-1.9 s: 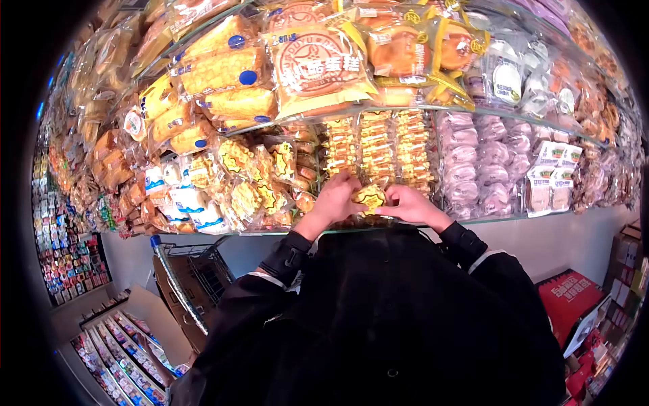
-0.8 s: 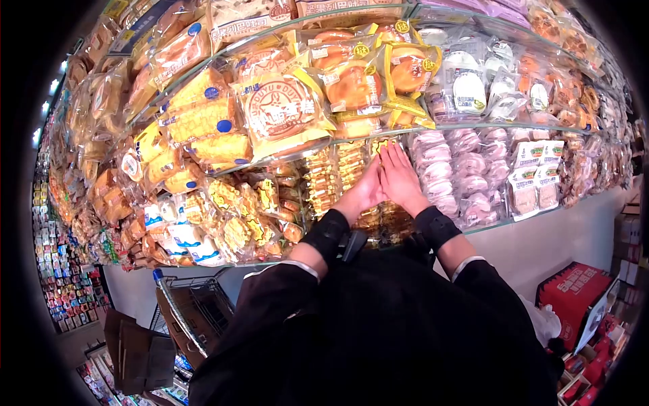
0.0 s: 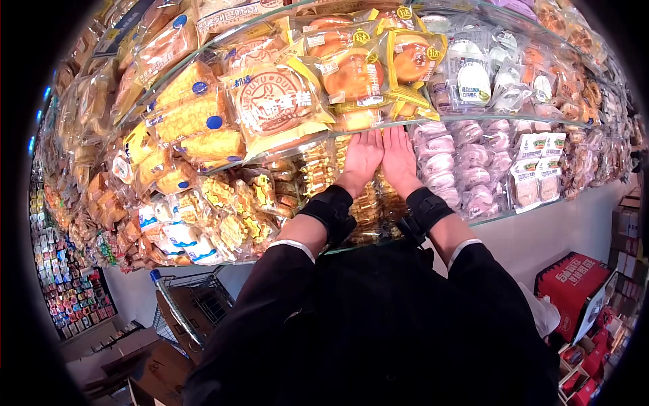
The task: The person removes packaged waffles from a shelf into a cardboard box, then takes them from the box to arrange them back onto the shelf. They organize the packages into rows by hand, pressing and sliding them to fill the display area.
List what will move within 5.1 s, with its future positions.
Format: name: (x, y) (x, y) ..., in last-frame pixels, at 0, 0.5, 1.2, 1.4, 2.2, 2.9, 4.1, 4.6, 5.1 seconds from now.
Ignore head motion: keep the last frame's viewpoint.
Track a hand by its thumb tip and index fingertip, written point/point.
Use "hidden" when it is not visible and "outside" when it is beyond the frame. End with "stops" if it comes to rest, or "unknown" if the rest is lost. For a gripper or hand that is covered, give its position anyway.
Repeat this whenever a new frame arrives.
packaged waffle with yellow star label: (262, 189) (262, 189) (262, 189) (262, 189) (262, 189) (262, 189) (311, 209) (319, 164) (315, 158)
left hand: (374, 146)/(376, 127) (378, 147)/(382, 129) (370, 151)/(376, 133) (373, 150)/(378, 131) (368, 151)/(375, 129) (316, 198)/(316, 181) (296, 230)/(290, 186) (317, 186)/(296, 164) (318, 175)/(317, 152)
right hand: (387, 146)/(389, 123) (386, 153)/(390, 127) (384, 151)/(388, 127) (380, 142)/(391, 123) (376, 137)/(387, 121) (381, 183)/(380, 166) (329, 191)/(329, 190) (319, 163)/(329, 144) (333, 174)/(323, 152)

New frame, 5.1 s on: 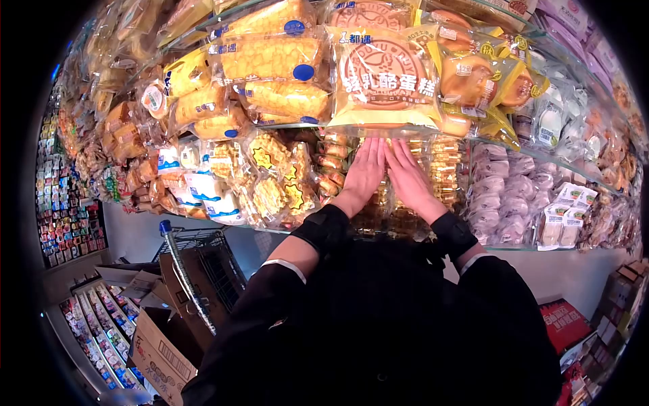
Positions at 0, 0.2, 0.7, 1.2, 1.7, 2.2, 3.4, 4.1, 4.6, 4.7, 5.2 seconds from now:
packaged waffle with yellow star label: hidden hidden (301, 155) (302, 151) (424, 182) (415, 144) (410, 147) (410, 142) (404, 144) (404, 149) (405, 142)
left hand: (375, 160)/(381, 137) (374, 157)/(378, 134) (369, 174)/(369, 148) (280, 169)/(270, 156) (399, 203)/(394, 163) (407, 171)/(417, 149) (407, 170)/(407, 145) (384, 157)/(392, 134) (379, 151)/(379, 124) (378, 155)/(380, 127) (374, 219)/(373, 202)
right hand: (394, 164)/(391, 139) (391, 162)/(385, 137) (391, 166)/(386, 140) (301, 158)/(312, 148) (439, 181)/(431, 177) (429, 169)/(430, 152) (411, 175)/(421, 142) (409, 175)/(420, 146) (406, 158)/(411, 130) (408, 162)/(411, 133) (386, 143)/(393, 139)

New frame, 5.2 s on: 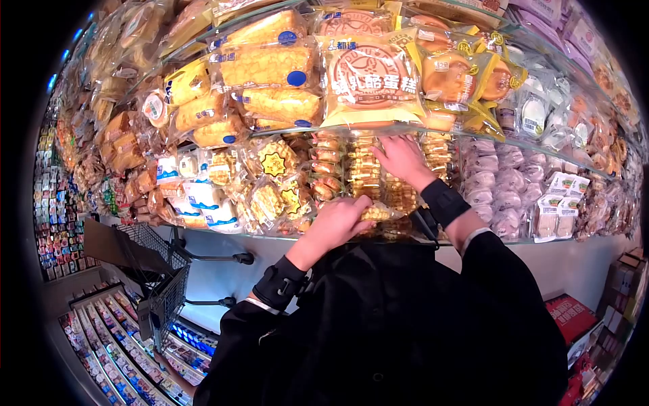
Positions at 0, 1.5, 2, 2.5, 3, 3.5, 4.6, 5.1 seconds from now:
packaged waffle with yellow star label: hidden hidden hidden hidden hidden hidden (362, 217) (363, 186)
left hand: (369, 219)/(367, 202) (372, 154)/(367, 135) (370, 150)/(363, 133) (376, 157)/(368, 133) (376, 163)/(371, 140) (376, 160)/(373, 135) (357, 218)/(361, 206) (363, 170)/(366, 149)
right hand: (376, 146)/(384, 142) (374, 139)/(378, 139) (357, 153)/(349, 145) (365, 148)/(370, 137) (371, 157)/(380, 140) (378, 150)/(387, 139) (390, 163)/(385, 146) (360, 155)/(363, 135)

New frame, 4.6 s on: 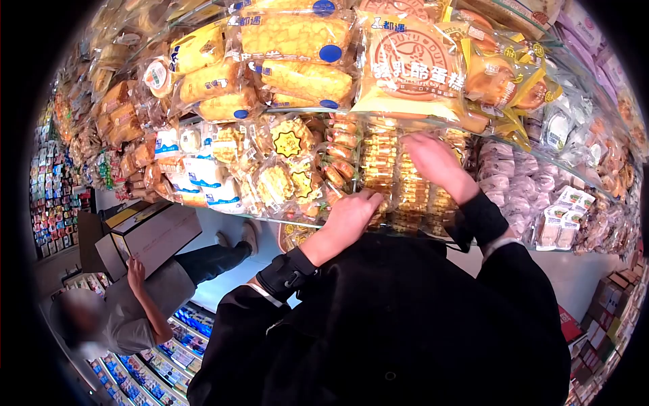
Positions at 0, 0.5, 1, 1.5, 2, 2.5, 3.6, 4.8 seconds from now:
packaged waffle with yellow star label: (377, 208) (380, 175) (382, 145) (384, 119) hidden hidden hidden hidden
packaged waffle with yellow star label: hidden hidden hidden hidden hidden (374, 199) (386, 127) (390, 127)
left hand: (372, 209)/(377, 196) (383, 159)/(389, 138) (381, 133)/(380, 115) (381, 138)/(379, 116) (381, 135)/(377, 120) (364, 206)/(369, 186) (388, 148)/(386, 131) (381, 128)/(382, 126)
right hand: (411, 154)/(407, 137) (379, 142)/(384, 121) (380, 148)/(386, 121) (383, 149)/(388, 118) (381, 142)/(382, 113) (377, 207)/(376, 173) (403, 132)/(416, 126) (402, 134)/(396, 134)

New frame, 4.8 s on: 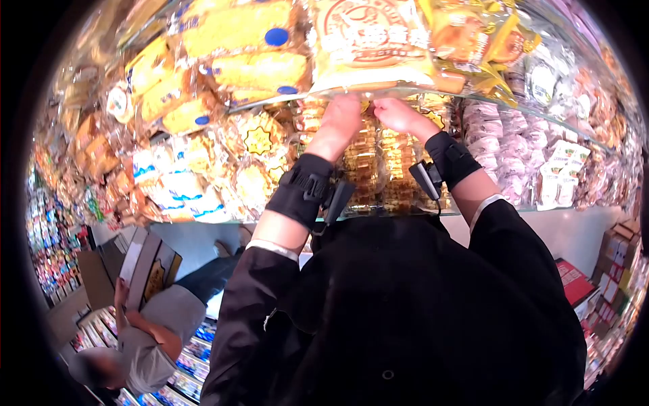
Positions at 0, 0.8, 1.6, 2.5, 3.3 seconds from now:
packaged waffle with yellow star label: (434, 118) (414, 109) (400, 113) (405, 112) (399, 109)
left hand: (353, 107)/(354, 104) (374, 128)/(385, 109) (398, 137)/(394, 129) (381, 114)/(391, 105) (274, 152)/(252, 142)
right hand: (376, 109)/(371, 111) (416, 111)/(423, 98) (414, 109)/(414, 100) (410, 120)/(407, 114) (387, 141)/(384, 142)

